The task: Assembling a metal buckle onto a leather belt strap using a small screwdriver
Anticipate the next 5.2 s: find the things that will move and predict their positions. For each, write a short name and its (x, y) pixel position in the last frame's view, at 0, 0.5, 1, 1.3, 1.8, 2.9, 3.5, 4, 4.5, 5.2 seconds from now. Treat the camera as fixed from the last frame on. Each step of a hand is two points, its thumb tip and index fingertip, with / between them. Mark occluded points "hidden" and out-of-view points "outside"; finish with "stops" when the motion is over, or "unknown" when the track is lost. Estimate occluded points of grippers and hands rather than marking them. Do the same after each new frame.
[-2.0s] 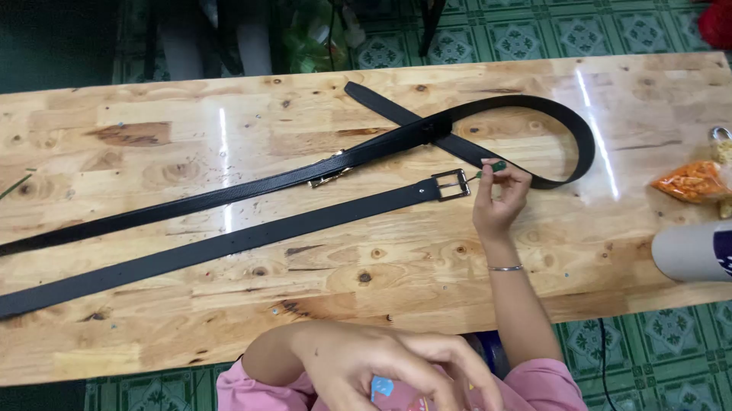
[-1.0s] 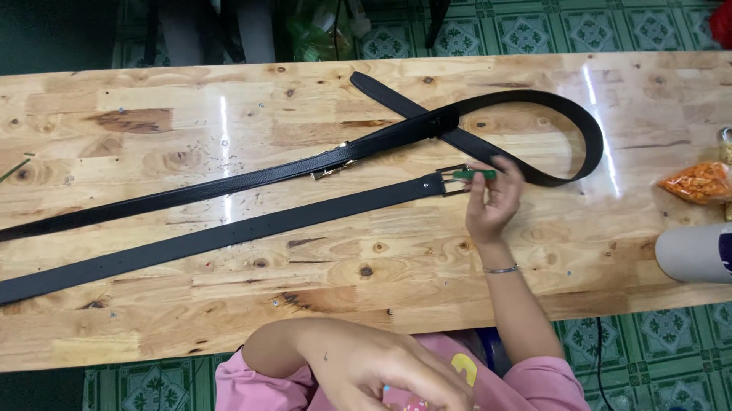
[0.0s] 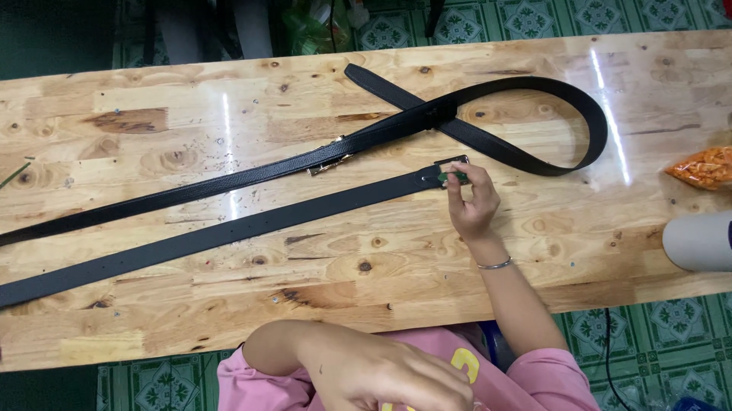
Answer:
small green-handled screwdriver: (447, 177) (440, 174) hidden hidden hidden (445, 174) (465, 224) (482, 137) (500, 184) (474, 189)
matte black belt with square pin buckle: (242, 227) (242, 227) (242, 227) (232, 234) (234, 230) (235, 231) (265, 226) (267, 221) (273, 219) (265, 223)
left hand: outside (401, 204)/(407, 179) (431, 167)/(441, 145) (426, 172)/(433, 144) (426, 169)/(431, 141) (428, 169)/(435, 141) (429, 180)/(441, 159) (402, 160)/(417, 146) (400, 154)/(416, 146) (401, 155)/(417, 152)
right hand: (451, 174)/(457, 164) (435, 171)/(436, 151) (607, 170)/(609, 174) (582, 171)/(585, 172) (534, 167)/(534, 164) (546, 214)/(547, 205) (450, 237)/(470, 210) (482, 150)/(486, 135) (490, 154)/(485, 178) (479, 167)/(464, 184)

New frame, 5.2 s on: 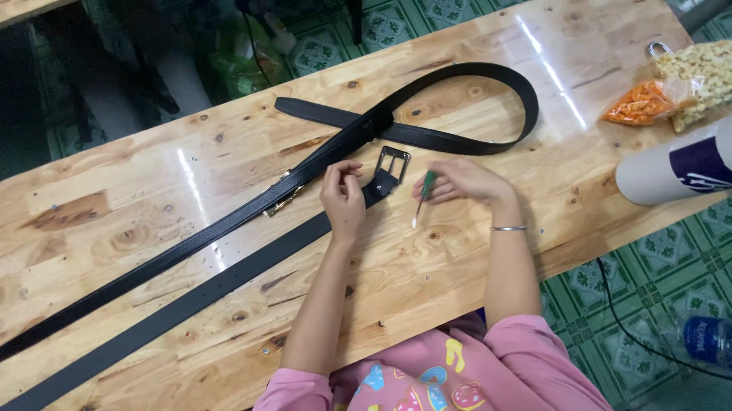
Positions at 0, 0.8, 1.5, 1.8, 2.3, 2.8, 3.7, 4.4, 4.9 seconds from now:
small green-handled screwdriver: (427, 187) (429, 159) (419, 160) (420, 160) (421, 165) (407, 174) (403, 174) (397, 175) (395, 172)
matte black belt with square pin buckle: (237, 275) (224, 284) (227, 281) (226, 285) (226, 287) (227, 283) stops
left hand: (347, 175)/(360, 168) (408, 194)/(374, 142) (395, 196)/(389, 185) (397, 197)/(386, 188) (378, 204)/(364, 187) (342, 193)/(343, 209) (327, 189)/(334, 205) stops
right hand: (425, 165)/(417, 184) (446, 149)/(428, 152) (431, 156)/(418, 158) (433, 154)/(420, 157) (432, 164)/(419, 162) (414, 175)/(406, 171) (394, 174)/(394, 173) (382, 176)/(389, 159) (389, 169)/(390, 160)

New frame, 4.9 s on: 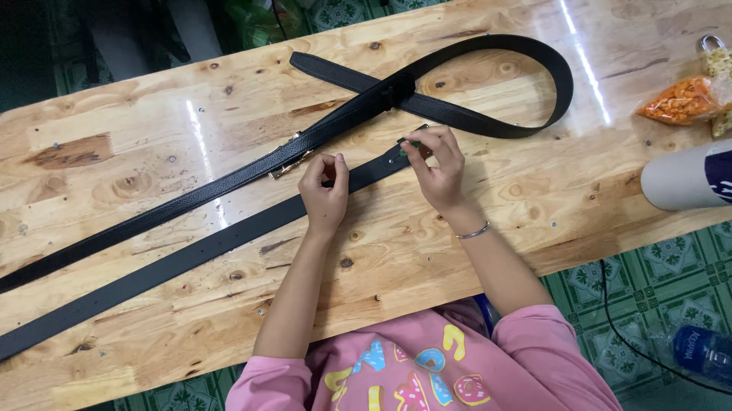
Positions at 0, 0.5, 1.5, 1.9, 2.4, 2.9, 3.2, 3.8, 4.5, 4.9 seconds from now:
matte black belt with square pin buckle: (224, 240) (225, 239) (209, 249) stops
left hand: (336, 155)/(342, 173) (335, 155)/(342, 173) outside/(427, 410) outside outside outside outside outside outside outside

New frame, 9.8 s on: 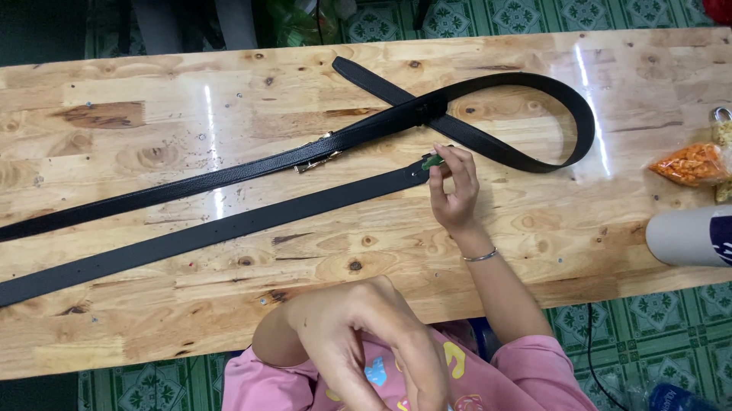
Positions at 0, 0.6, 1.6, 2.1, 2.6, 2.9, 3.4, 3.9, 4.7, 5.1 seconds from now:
left hand: outside/(431, 406) outside/(427, 410) (385, 155)/(387, 170) stops
right hand: (436, 167)/(437, 148) (438, 165)/(441, 142) (440, 157)/(446, 146) (439, 157)/(445, 144) (439, 160)/(439, 141) (435, 158)/(440, 145) (440, 159)/(440, 145) (438, 156)/(454, 151) (431, 166)/(438, 158) (439, 158)/(439, 147)

